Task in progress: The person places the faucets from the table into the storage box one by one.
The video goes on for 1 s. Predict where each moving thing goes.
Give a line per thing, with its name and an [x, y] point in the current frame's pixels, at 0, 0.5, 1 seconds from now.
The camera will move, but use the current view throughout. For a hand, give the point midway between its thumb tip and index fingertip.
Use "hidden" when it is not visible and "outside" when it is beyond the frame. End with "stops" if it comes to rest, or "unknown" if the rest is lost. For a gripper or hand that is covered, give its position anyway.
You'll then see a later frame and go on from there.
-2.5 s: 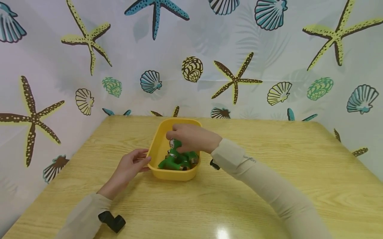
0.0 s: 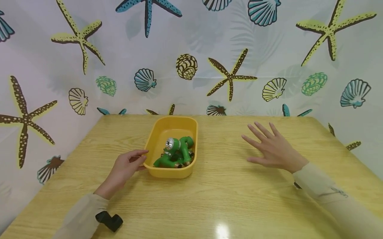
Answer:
right hand: [243, 147] [252, 148] [256, 150]

